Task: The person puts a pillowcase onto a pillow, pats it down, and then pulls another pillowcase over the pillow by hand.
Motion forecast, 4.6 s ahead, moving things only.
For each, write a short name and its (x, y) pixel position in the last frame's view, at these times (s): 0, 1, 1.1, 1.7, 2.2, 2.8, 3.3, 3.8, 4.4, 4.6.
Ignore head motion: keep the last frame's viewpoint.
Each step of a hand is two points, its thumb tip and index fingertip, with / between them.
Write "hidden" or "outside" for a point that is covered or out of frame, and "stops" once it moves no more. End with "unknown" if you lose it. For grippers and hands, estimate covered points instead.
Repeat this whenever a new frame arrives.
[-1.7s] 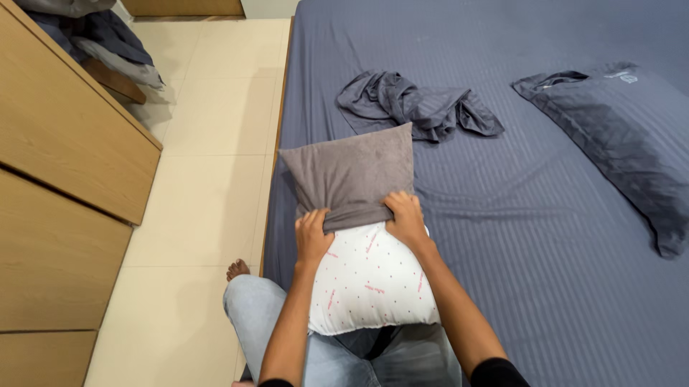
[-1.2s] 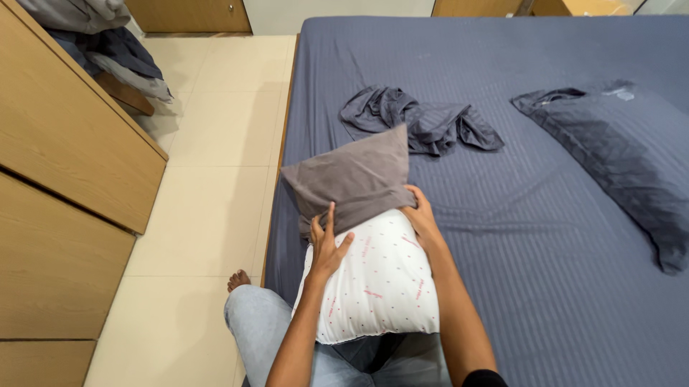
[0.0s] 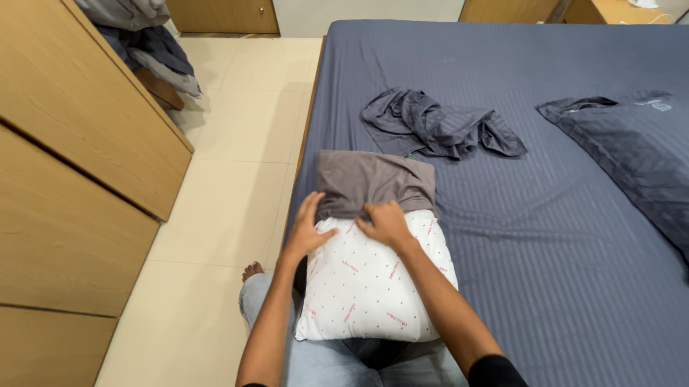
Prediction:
gray-brown zippered pillowcase: (374, 183) (365, 192) (365, 194) (367, 198) (373, 192) (371, 194) (366, 194) (365, 198) (387, 175) (388, 175)
white dotted pillow: (375, 274) (372, 285) (371, 287) (373, 290) (384, 276) (380, 279) (376, 287) (378, 285) (397, 253) (395, 255)
left hand: (335, 231)/(321, 195) (326, 237)/(328, 224) (322, 239)/(325, 225) (314, 248)/(316, 228) (324, 229)/(318, 216) (320, 254)/(312, 235) (330, 254)/(333, 237) (330, 252)/(313, 237) (347, 213)/(339, 200) (329, 231)/(328, 213)
right hand: (360, 217)/(369, 214) (418, 219)/(417, 200) (419, 218)/(417, 202) (432, 237)/(430, 218) (432, 220)/(432, 204) (428, 244)/(435, 228) (408, 238)/(399, 223) (421, 244)/(424, 227) (454, 220)/(465, 202) (454, 231)/(462, 214)

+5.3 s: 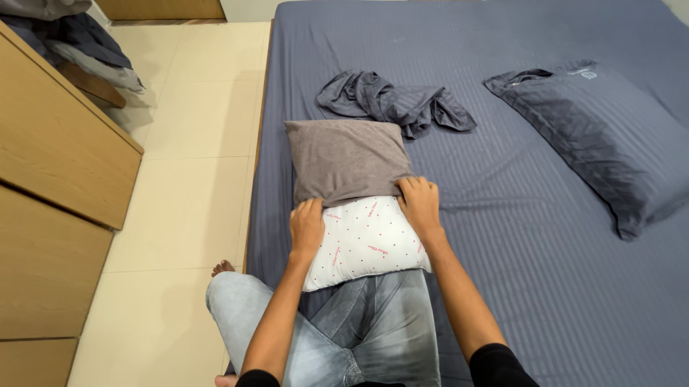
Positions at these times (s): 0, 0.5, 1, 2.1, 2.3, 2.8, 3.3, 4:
gray-brown zippered pillowcase: (348, 160) (348, 169) (352, 174) (354, 181) (355, 173) (348, 148) (337, 161) (323, 91)
white dotted pillow: (366, 240) (369, 251) (365, 253) (368, 252) (370, 236) (353, 86) (330, 41) hidden
left hand: (320, 210)/(323, 199) (331, 225)/(329, 216) (306, 226)/(306, 213) (302, 249)/(289, 229) (297, 232)/(288, 216) (249, 91)/(247, 83) (215, 46)/(215, 31) (179, 17)/(200, 2)
right hand: (398, 198)/(398, 186) (397, 203)/(395, 188) (424, 212)/(424, 191) (423, 232)/(432, 209) (433, 216)/(438, 195) (453, 66)/(461, 39) (440, 35)/(442, 34) outside

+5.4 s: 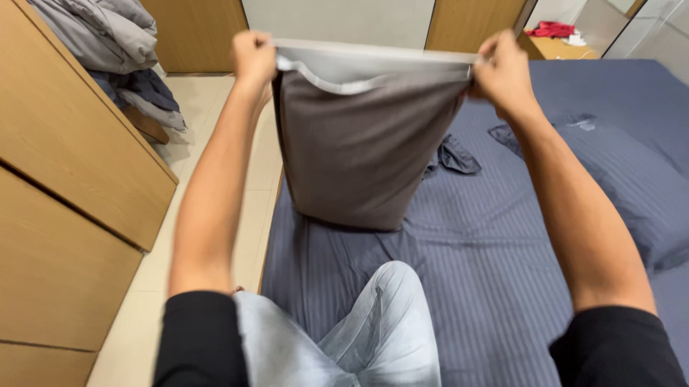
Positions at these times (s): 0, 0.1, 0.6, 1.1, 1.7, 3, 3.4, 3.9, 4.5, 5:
gray-brown zippered pillowcase: (361, 138) (366, 111) (399, 242) (401, 268) (380, 264) (367, 237) (355, 232) stops
white dotted pillow: hidden hidden (381, 295) (362, 343) (346, 340) hidden hidden hidden hidden hidden
left hand: (268, 38)/(270, 36) (265, 7)/(264, 8) (325, 270)/(324, 263) (343, 331)/(330, 286) (307, 319)/(322, 298) (332, 251)/(310, 222) (312, 259)/(310, 261) (311, 263)/(309, 263) (308, 271)/(307, 271) (316, 269)/(311, 269)
right hand: (478, 57)/(484, 46) (488, 29)/(491, 13) (512, 277)/(509, 271) (497, 333)/(491, 337) (451, 290)/(456, 277) (414, 234)/(430, 215) (405, 238)/(411, 239) (371, 239)/(379, 231) (378, 246)/(384, 246) (374, 259)/(380, 245)

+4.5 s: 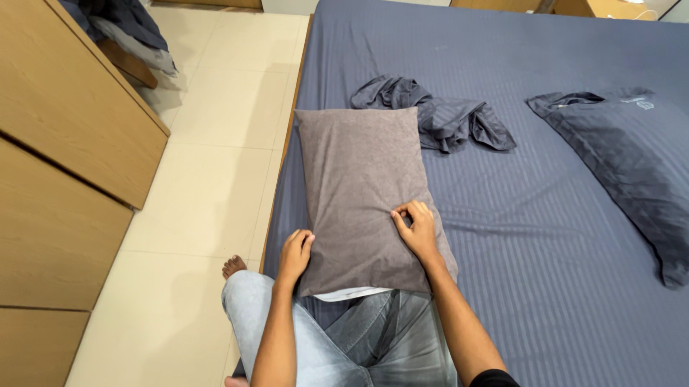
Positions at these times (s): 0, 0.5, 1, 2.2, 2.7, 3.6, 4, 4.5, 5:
left hand: (312, 235)/(310, 235) (320, 233)/(315, 234) (327, 241)/(318, 240) (305, 249)/(292, 251) (402, 283)/(397, 281) (451, 286)/(445, 291) (449, 287)/(443, 294) (453, 288)/(449, 291) (442, 286)/(437, 293)
right hand: (391, 213)/(397, 213) (386, 227)/(393, 212) (398, 221)/(398, 219) (446, 253)/(452, 244) (464, 281)/(464, 276) (456, 278)/(462, 274) (460, 274)/(469, 278) (457, 290)/(458, 279) (458, 281)/(462, 276)

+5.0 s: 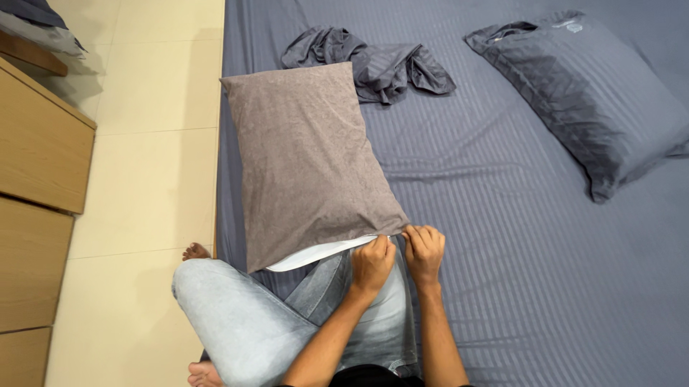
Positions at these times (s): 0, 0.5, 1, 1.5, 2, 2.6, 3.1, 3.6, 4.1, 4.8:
left hand: (389, 239)/(385, 246) (386, 243)/(382, 247) (381, 244)/(377, 247) (369, 248)/(366, 256) (377, 243)/(368, 238) (372, 238)/(368, 242) (354, 247)/(351, 251) (347, 248)/(344, 249) (341, 250)/(339, 250) (329, 250)/(326, 249)
right hand: (404, 231)/(407, 226) (394, 237)/(395, 233) (383, 242)/(385, 234) (387, 237)/(389, 235) (377, 237)/(380, 233) (378, 236)/(380, 232) (376, 234)/(376, 229) (359, 243)/(360, 240) (345, 247)/(346, 242) (334, 244)/(334, 242)

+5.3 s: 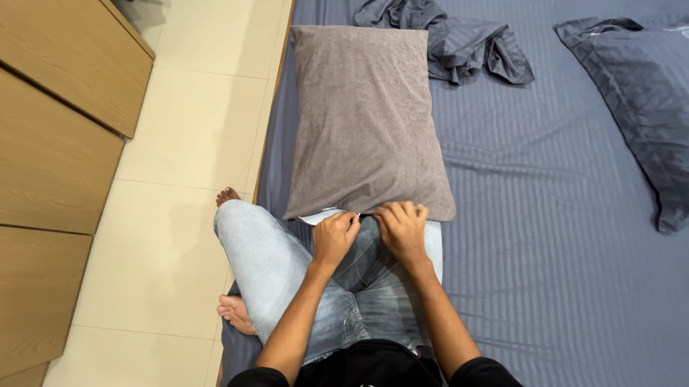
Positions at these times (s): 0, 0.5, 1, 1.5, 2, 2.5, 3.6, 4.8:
left hand: (358, 218)/(355, 215) (350, 216)/(346, 217) (349, 221)/(345, 220) (327, 223)/(323, 225) (328, 223)/(324, 226) (312, 223)/(307, 227) (311, 205)/(320, 185) (366, 128)/(354, 89)
right hand: (376, 215)/(378, 210) (369, 214)/(371, 210) (355, 214)/(355, 209) (344, 218)/(345, 210) (332, 218)/(334, 211) (332, 216)/(335, 212) (402, 201)/(410, 180) (357, 120)/(369, 91)

